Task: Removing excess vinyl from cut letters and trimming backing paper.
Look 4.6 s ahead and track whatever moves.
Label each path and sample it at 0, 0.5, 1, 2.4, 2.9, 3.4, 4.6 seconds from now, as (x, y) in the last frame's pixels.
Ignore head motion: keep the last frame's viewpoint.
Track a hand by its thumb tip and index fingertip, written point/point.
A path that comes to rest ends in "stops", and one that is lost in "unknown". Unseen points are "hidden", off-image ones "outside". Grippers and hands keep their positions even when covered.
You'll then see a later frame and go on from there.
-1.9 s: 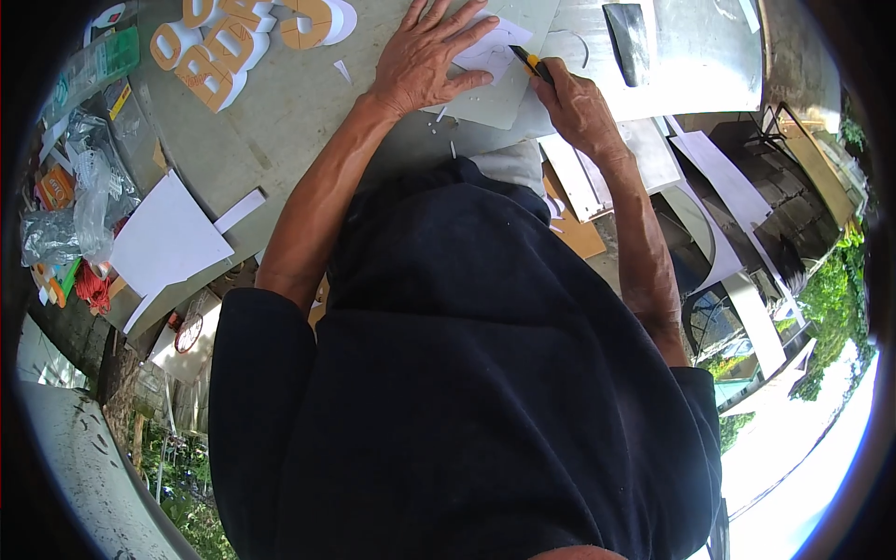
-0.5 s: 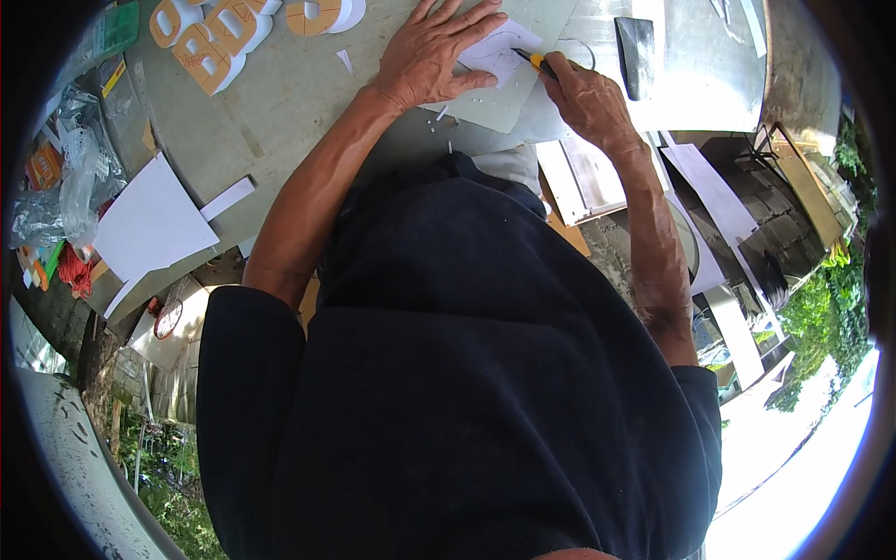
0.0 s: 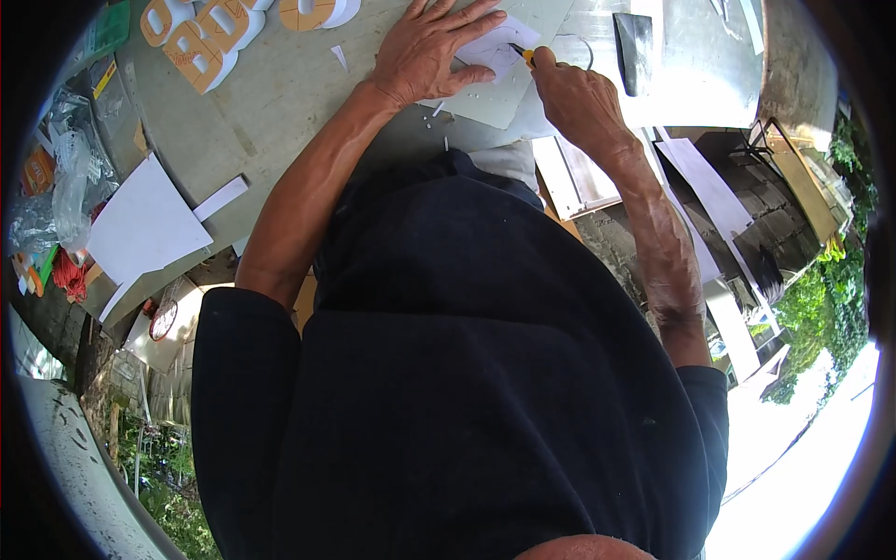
yellow and black utility knife: (533, 59) (533, 58) (531, 61) (528, 68) stops
left hand: (490, 75)/(499, 11) (491, 75)/(500, 13) (489, 75)/(497, 13) (492, 90)/(505, 37) (500, 88)/(504, 38) (502, 86)/(506, 37) (503, 87)/(499, 38)
right hand: (547, 78)/(549, 71) (549, 81)/(547, 70) (533, 75)/(545, 76) (538, 82)/(543, 81) (526, 94)/(535, 90) stops

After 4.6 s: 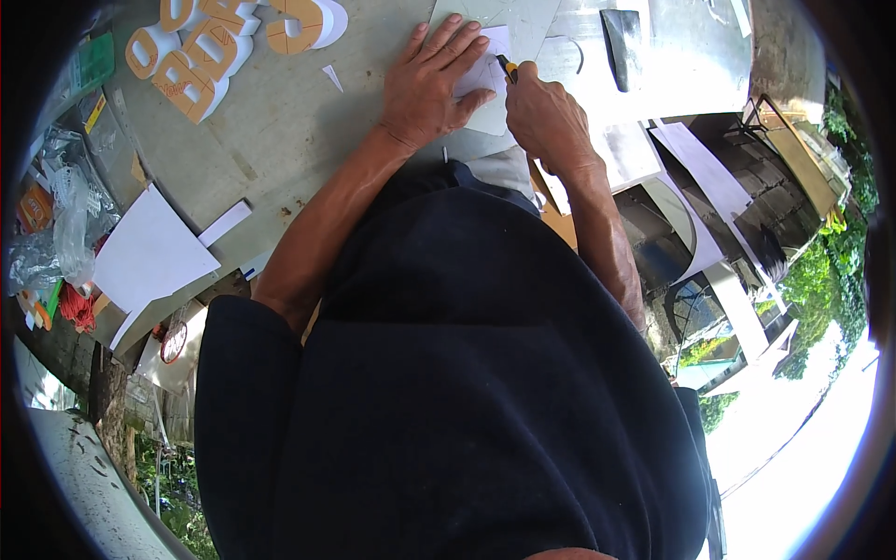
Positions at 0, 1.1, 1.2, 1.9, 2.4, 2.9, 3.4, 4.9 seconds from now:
yellow and black utility knife: (514, 74) (502, 85) (501, 85) (507, 85) (504, 87) (514, 91) (506, 100) (501, 108)
small white sheet with traced outline: (483, 62) (477, 69) (477, 69) (478, 68) (475, 68) (479, 97) stops
right hand: (517, 95)/(526, 95) (494, 109)/(511, 105) (493, 109)/(510, 105) (500, 101)/(515, 104) (491, 103)/(506, 112) (513, 99)/(529, 104) (505, 121)/(517, 119) (491, 113)/(509, 129)

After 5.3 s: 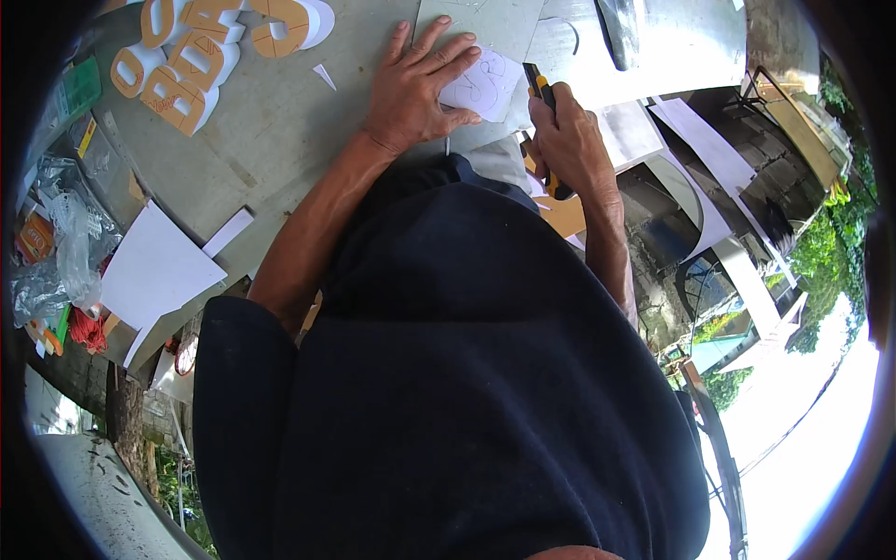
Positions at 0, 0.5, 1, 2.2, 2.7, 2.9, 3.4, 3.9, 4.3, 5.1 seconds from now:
yellow and black utility knife: (543, 95) (515, 95) (510, 91) (510, 90) (509, 90) (508, 87) (507, 84) (511, 85) (512, 83) (517, 77)
right hand: (536, 102)/(543, 122) (510, 106)/(527, 105) (504, 102)/(521, 101) (500, 94)/(516, 111) (500, 93)/(516, 112) (498, 93)/(513, 111) (499, 92)/(520, 103) (506, 99)/(524, 102) (513, 94)/(529, 96) (518, 89)/(534, 86)

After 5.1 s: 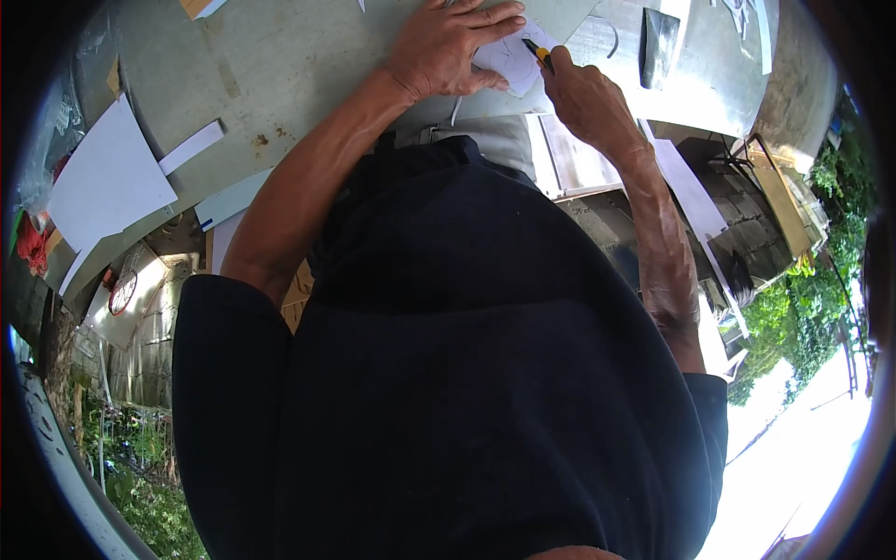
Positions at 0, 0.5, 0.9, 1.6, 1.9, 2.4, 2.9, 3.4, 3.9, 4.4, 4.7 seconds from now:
yellow and black utility knife: (546, 60) (550, 64) (550, 68) (553, 71) (551, 72) (552, 75) (550, 78) (548, 81) (546, 85) (551, 71) (544, 65)
right hand: (544, 72)/(560, 74) (547, 76)/(563, 78) (548, 80)/(564, 80) (550, 83)/(566, 85) (551, 86)/(566, 87) (550, 89)/(566, 91) (550, 94)/(565, 96) (546, 98)/(560, 101) (539, 98)/(553, 106) (554, 81)/(563, 84) (549, 76)/(558, 78)

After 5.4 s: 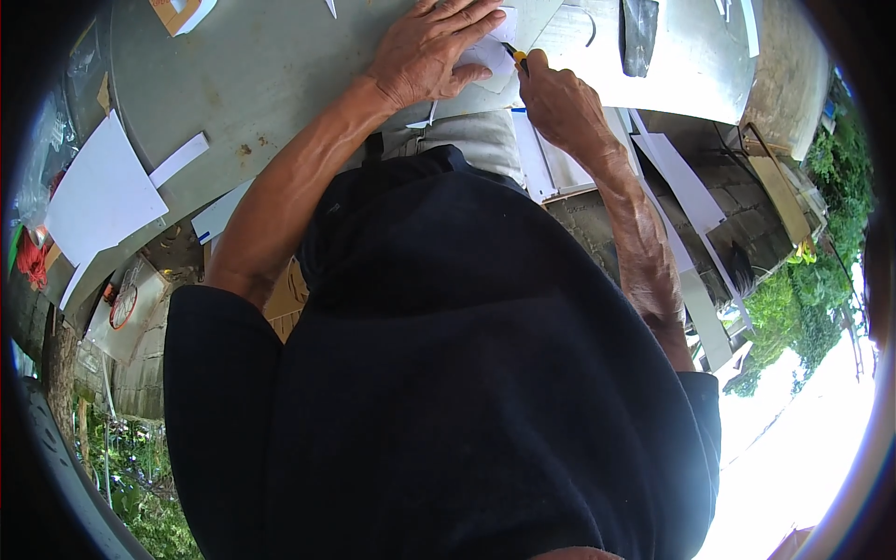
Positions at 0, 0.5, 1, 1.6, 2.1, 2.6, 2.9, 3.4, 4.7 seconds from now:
yellow and black utility knife: (522, 62) (522, 65) (520, 70) (518, 71) (517, 74) (538, 52) (536, 51) (532, 53) (529, 60)
left hand: (496, 70)/(498, 13) (499, 69)/(497, 10) (503, 71)/(497, 10) (508, 72)/(499, 11) (510, 70)/(498, 10) (471, 71)/(501, 9) (470, 75)/(504, 17) unknown
right hand: (525, 77)/(539, 80) (521, 81)/(537, 86) (517, 84)/(532, 90) (512, 88)/(526, 93) (512, 90)/(526, 93) (541, 64)/(551, 61) (542, 64)/(553, 64) (537, 65)/(548, 66) (530, 76)/(545, 80)

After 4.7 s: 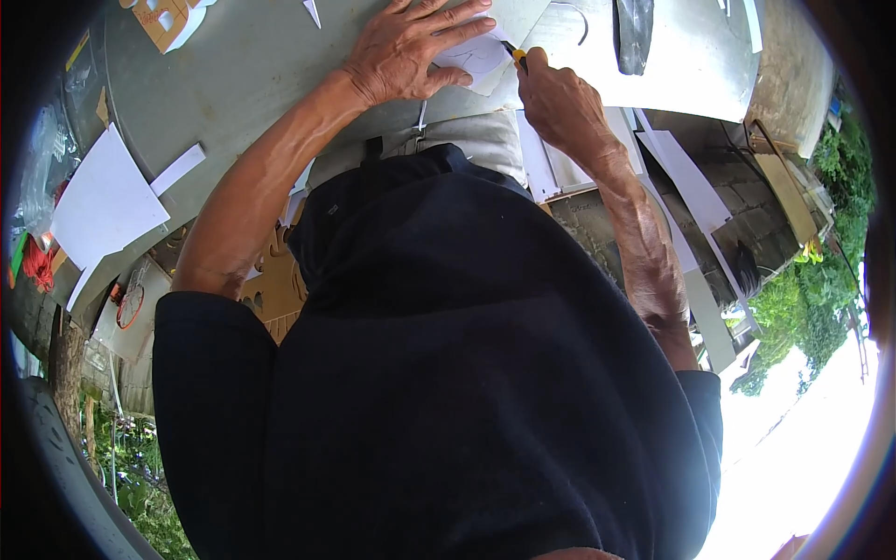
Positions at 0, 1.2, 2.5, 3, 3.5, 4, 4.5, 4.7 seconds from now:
left hand: (463, 80)/(489, 22) (480, 83)/(488, 20) (479, 84)/(491, 37) (479, 84)/(492, 37) (485, 84)/(490, 35) stops
right hand: (522, 77)/(538, 80) (515, 86)/(530, 91) (508, 90)/(522, 92) (497, 91)/(517, 97) (519, 82)/(535, 92) (511, 89)/(527, 95) stops

